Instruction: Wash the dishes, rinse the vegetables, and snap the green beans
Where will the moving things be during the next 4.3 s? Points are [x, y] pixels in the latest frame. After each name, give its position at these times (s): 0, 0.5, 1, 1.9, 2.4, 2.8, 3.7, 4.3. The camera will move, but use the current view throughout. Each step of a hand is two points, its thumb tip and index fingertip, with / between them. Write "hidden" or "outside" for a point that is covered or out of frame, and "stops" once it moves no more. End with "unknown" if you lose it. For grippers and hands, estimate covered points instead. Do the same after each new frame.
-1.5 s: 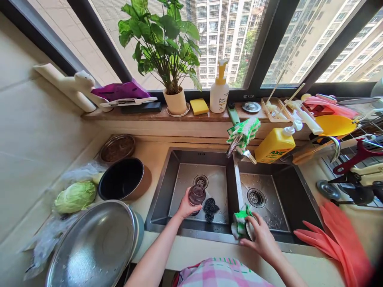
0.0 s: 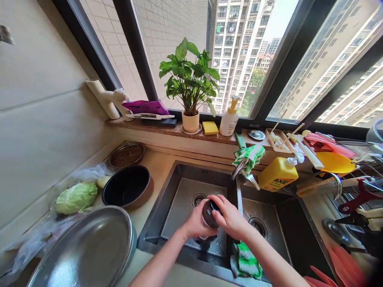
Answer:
glass jar with label: [208, 222] [212, 213] [211, 206] [217, 221] [215, 230] [209, 207] [214, 210] [211, 214]
black jar lid with white lining: [211, 214] [215, 205] [231, 205] [242, 223] [237, 229] [220, 211] [230, 209] [224, 213]
left hand: [216, 232]/[214, 204] [216, 222]/[216, 203] [205, 206]/[204, 196] [209, 214]/[205, 198] [208, 215]/[205, 203] [207, 207]/[204, 206] [207, 210]/[204, 204] [202, 212]/[201, 208]
right hand: [213, 214]/[208, 199] [211, 208]/[214, 197] [227, 206]/[229, 199] [229, 210]/[233, 199] [226, 211]/[228, 204] unknown

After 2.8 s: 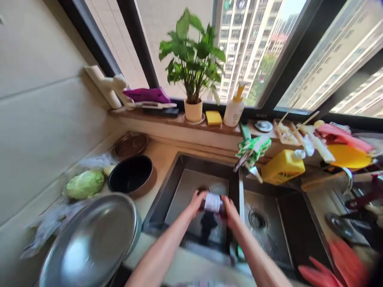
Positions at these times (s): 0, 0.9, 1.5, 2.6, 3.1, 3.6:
glass jar with label: [211, 203] [217, 206] [213, 209] [198, 200] [198, 189] [215, 205]
black jar lid with white lining: [223, 207] [233, 206] [227, 210] [241, 209] [246, 219] [247, 227]
left hand: [209, 203]/[206, 201] [210, 206]/[207, 199] [205, 207]/[203, 203] [189, 195]/[193, 201] [199, 191]/[195, 181] [199, 206]/[203, 196]

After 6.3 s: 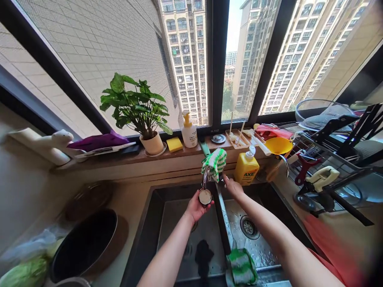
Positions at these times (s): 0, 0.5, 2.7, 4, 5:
black jar lid with white lining: [205, 197] [208, 193] hidden hidden [198, 202]
green and white striped dishcloth: [242, 266] [242, 266] [210, 193] [206, 207] [221, 219]
left hand: [200, 190]/[207, 190] [204, 186]/[208, 186] [206, 187]/[208, 184] [205, 191]/[209, 191] [192, 194]/[198, 191]
right hand: [230, 184]/[223, 175] [231, 183]/[222, 175] [210, 200]/[205, 199] [209, 202]/[203, 203] [225, 209]/[220, 209]

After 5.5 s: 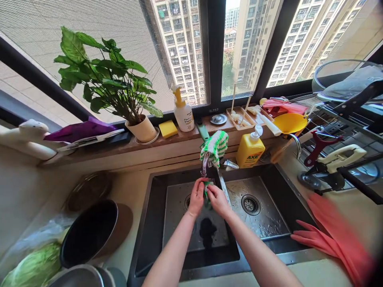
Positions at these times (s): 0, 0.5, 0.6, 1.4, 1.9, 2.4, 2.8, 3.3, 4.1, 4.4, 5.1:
black jar lid with white lining: [202, 190] [203, 187] hidden hidden hidden hidden hidden [204, 184] [205, 180] [204, 178] [211, 181]
green and white striped dishcloth: [208, 192] [210, 203] [208, 186] [212, 192] [209, 197] [209, 198] [212, 196] [243, 238] [238, 236] stops
left hand: [202, 183]/[206, 181] [201, 182]/[204, 177] [198, 179]/[204, 176] [204, 179]/[209, 176] [201, 177]/[208, 175] [202, 176]/[208, 175] [212, 176]/[217, 178] [201, 175]/[207, 176] [206, 175]/[204, 175] [207, 177]/[203, 181] [206, 182]/[209, 180]
right hand: [207, 190]/[204, 193] [206, 188]/[202, 189] [204, 191]/[200, 194] [209, 182]/[208, 186] [206, 183]/[204, 187] [206, 184]/[202, 188] [208, 189]/[209, 194] [248, 229]/[249, 234] [226, 203]/[224, 189] [204, 183]/[201, 172] [206, 183]/[209, 173]

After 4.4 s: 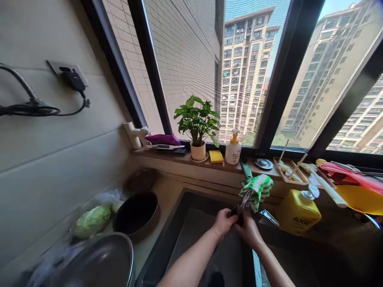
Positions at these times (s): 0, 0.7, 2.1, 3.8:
black jar lid with white lining: [237, 215] [243, 223] [260, 242] [256, 162]
left hand: [240, 216]/[235, 219] [238, 221]/[241, 220] [236, 167]/[230, 160] unknown
right hand: [235, 221]/[234, 208] [237, 223]/[241, 213] [258, 248]/[258, 230] outside

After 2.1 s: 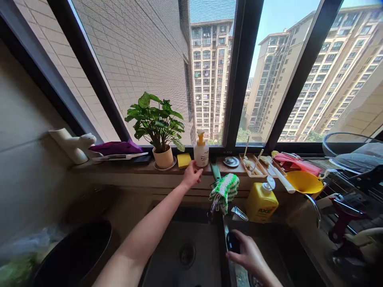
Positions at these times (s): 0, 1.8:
black jar lid with white lining: [233, 242] [224, 160]
right hand: [231, 251]/[230, 230] outside

